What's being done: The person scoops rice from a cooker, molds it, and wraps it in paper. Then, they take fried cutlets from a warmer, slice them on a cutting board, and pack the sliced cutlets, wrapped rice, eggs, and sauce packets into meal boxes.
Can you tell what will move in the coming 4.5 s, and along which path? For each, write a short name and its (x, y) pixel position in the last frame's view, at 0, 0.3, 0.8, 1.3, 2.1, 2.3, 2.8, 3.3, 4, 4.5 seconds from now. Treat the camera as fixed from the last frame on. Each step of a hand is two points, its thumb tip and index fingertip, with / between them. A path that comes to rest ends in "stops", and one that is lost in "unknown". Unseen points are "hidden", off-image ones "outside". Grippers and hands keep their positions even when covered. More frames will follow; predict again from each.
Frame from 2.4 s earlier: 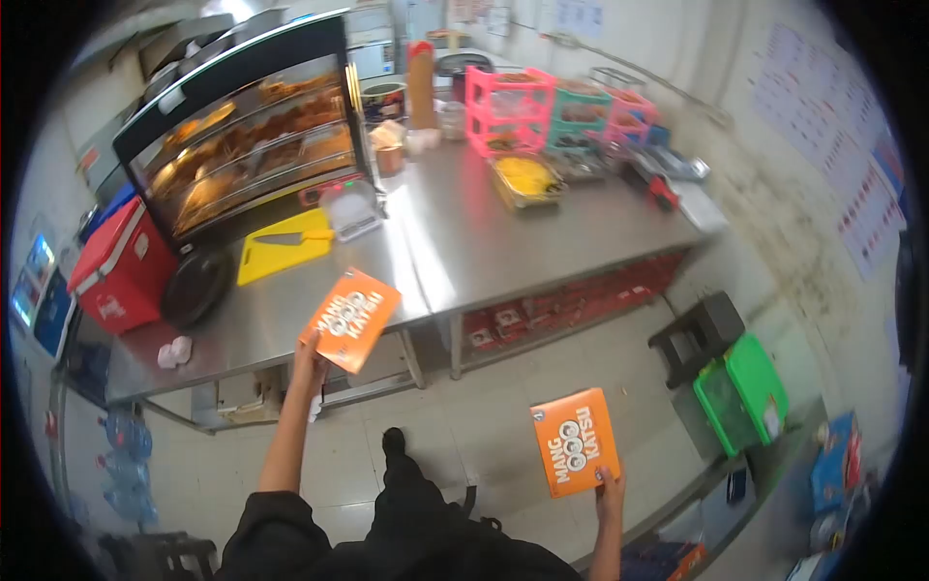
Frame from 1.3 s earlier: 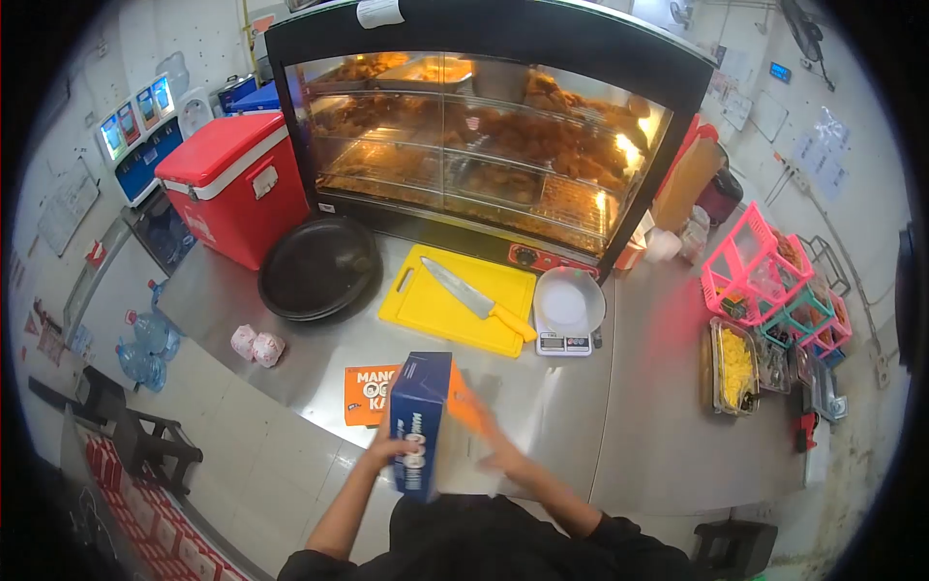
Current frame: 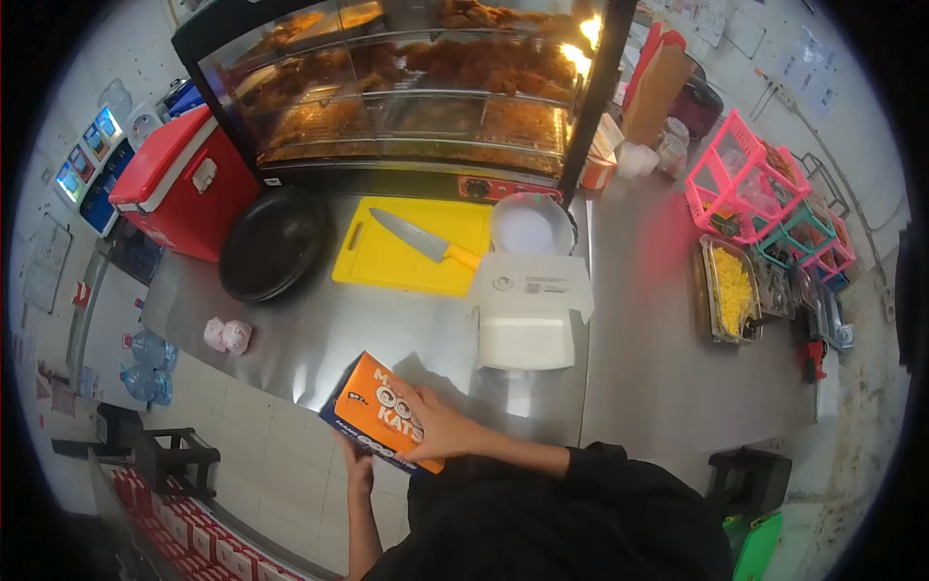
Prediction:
orange and blue meal box: (386, 414) (488, 388) (636, 349) (632, 336) stops
paper-wrapped rice ball: (216, 334) (216, 334) (216, 334) (219, 336) (436, 329) (522, 327) (527, 348) stops
paper-wrapped rice ball: (237, 337) (237, 337) (237, 337) (227, 330) (602, 364) (627, 341) (616, 362) stops
left hand: (367, 455)/(347, 414) (455, 416)/(456, 390) (494, 390)/(495, 358) (204, 337)/(189, 327) (431, 328)/(438, 312) (535, 315)/(520, 311) (479, 342)/(471, 334) (326, 296)/(325, 283) (716, 475)/(712, 480) (773, 416)/(767, 426)
right hand: (404, 456)/(395, 381) (572, 384)/(542, 363) (673, 326)/(677, 301) (226, 331)/(235, 305) (598, 376)/(617, 342) (629, 340)/(642, 320) (561, 345)/(564, 327) (387, 284)/(387, 279) (783, 411)/(784, 405) (799, 385)/(803, 378)

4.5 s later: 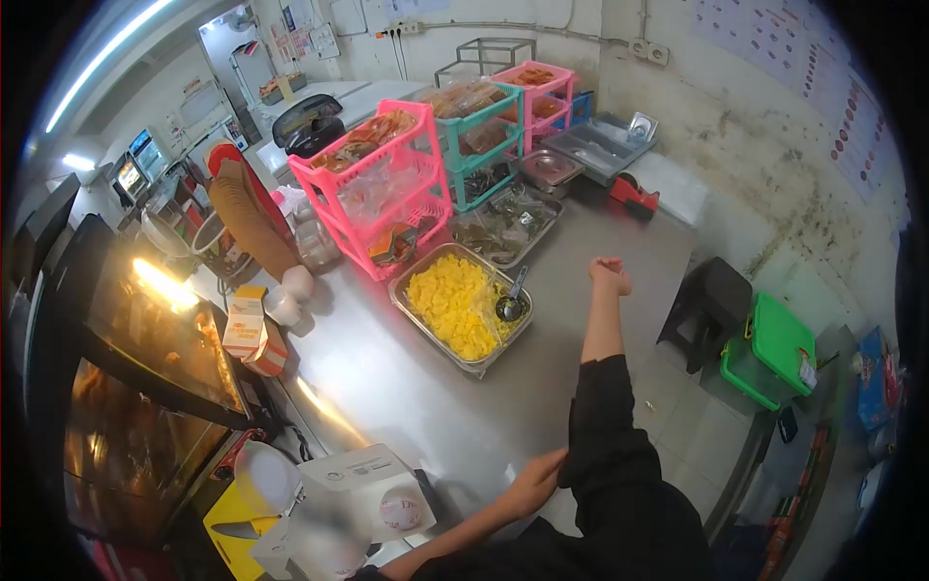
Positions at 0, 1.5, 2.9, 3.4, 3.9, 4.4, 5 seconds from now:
clear plastic glove: hidden hidden hidden hidden (579, 169) (582, 157) (593, 155)
left hand: (567, 457)/(578, 459) (598, 507)/(608, 499) (696, 222)/(693, 221) (683, 196)/(683, 204) (642, 207)/(641, 208) (630, 221)/(628, 221) (642, 214)/(641, 215)
right hand: (626, 277)/(623, 264) (628, 306)/(626, 297) (594, 182)/(592, 183) (599, 150)/(597, 149) (589, 175)/(586, 171) (591, 161)/(590, 160) (599, 150)/(598, 150)

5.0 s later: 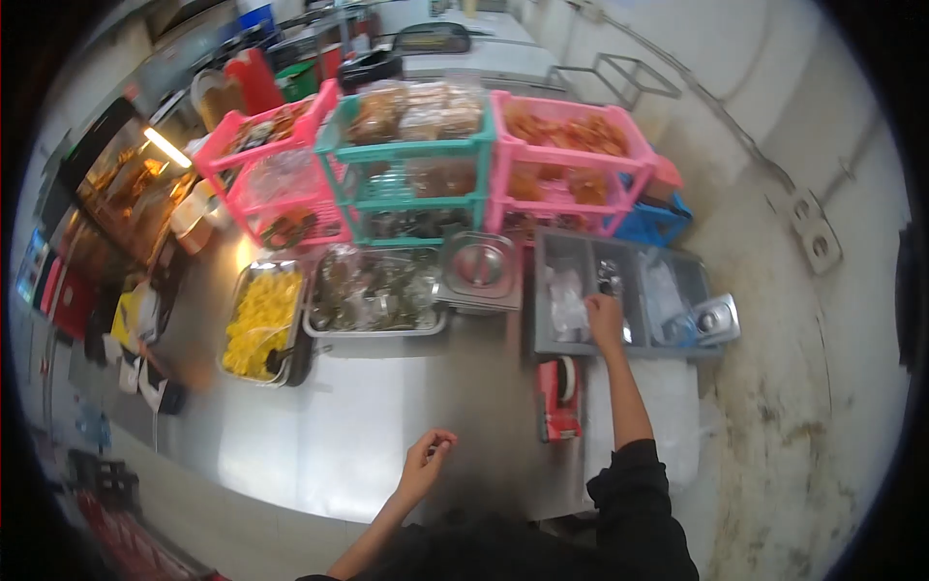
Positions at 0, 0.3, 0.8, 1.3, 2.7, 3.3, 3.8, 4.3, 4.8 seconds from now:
clear plastic glove: (572, 302) (588, 293) (578, 291) (586, 299) (329, 520) outside outside (136, 534) (110, 506)
left hand: (450, 444)/(454, 442) (491, 412)/(497, 408) (587, 324)/(588, 293) (562, 328)/(559, 326) (312, 515)/(322, 507) outside outside (138, 543)/(138, 545) (109, 510)/(112, 507)
right hand: (588, 303)/(589, 302) (605, 304)/(607, 300) (593, 302)/(595, 302) (623, 298)/(620, 297) (303, 512)/(317, 513) outside outside (144, 537)/(149, 537) (114, 509)/(117, 510)

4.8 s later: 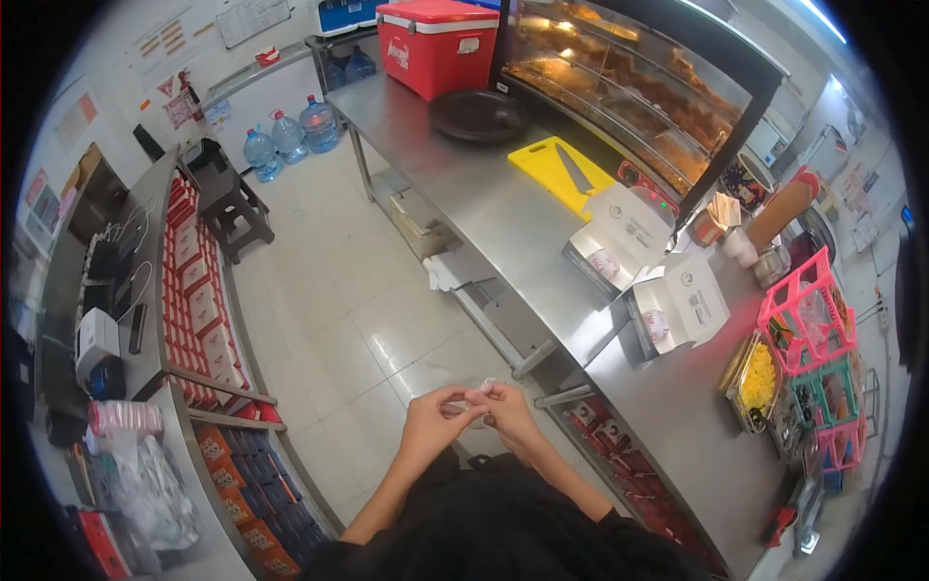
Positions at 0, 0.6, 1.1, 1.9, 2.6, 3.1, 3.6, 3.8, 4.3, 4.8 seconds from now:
clear plastic glove: (464, 386) (364, 311) (318, 253) (301, 246) (296, 217) (322, 223) (345, 227) (335, 232) (363, 224) (328, 217)
left hand: (480, 405)/(470, 393) (369, 328)/(374, 331) (311, 260)/(320, 263) (284, 251)/(286, 256) (323, 230)/(320, 213) (364, 227)/(363, 220) (366, 223)/(366, 213) (374, 232)/(375, 222) (392, 243)/(392, 241) (383, 199)/(382, 190)
right hand: (471, 397)/(472, 401) (375, 336)/(382, 337) (330, 262)/(344, 252) (312, 239)/(314, 229) (317, 182)/(279, 211) (335, 196)/(303, 213) (346, 233)/(345, 244) (355, 231)/(353, 235) (370, 235)/(363, 238) (320, 231)/(308, 231)

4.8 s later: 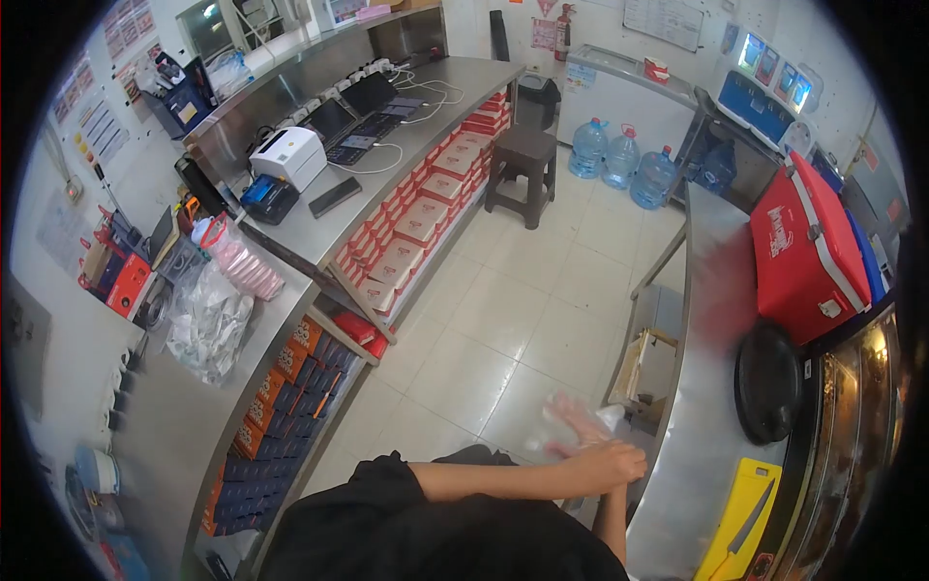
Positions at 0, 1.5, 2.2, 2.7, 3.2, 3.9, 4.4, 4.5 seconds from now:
left hand: (625, 480)/(636, 472) (407, 85)/(402, 83) (393, 79)/(382, 83) (346, 120)/(331, 120) (338, 131)/(321, 129) (555, 258)/(552, 264) (688, 297)/(698, 297) (704, 327)/(713, 318)
right hand: (551, 439)/(547, 404) (415, 61)/(408, 63) (386, 58)/(372, 58) (411, 39)/(402, 36) (407, 44)/(399, 47) (379, 230)/(387, 235) (674, 492)/(656, 480) (768, 549)/(755, 549)

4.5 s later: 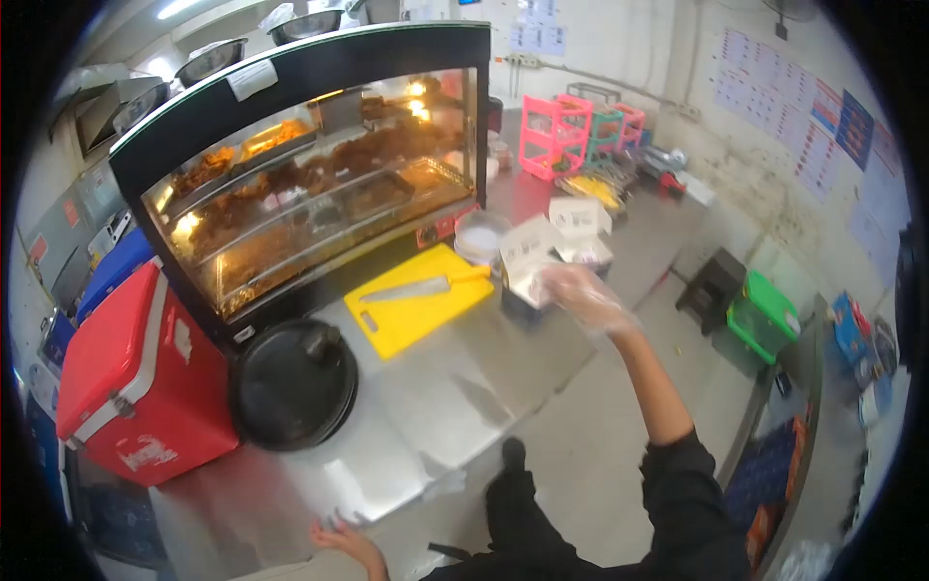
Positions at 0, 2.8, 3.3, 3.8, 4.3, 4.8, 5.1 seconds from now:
fried cutlets: hidden hidden hidden (409, 95) (432, 90) (423, 250) (403, 309)

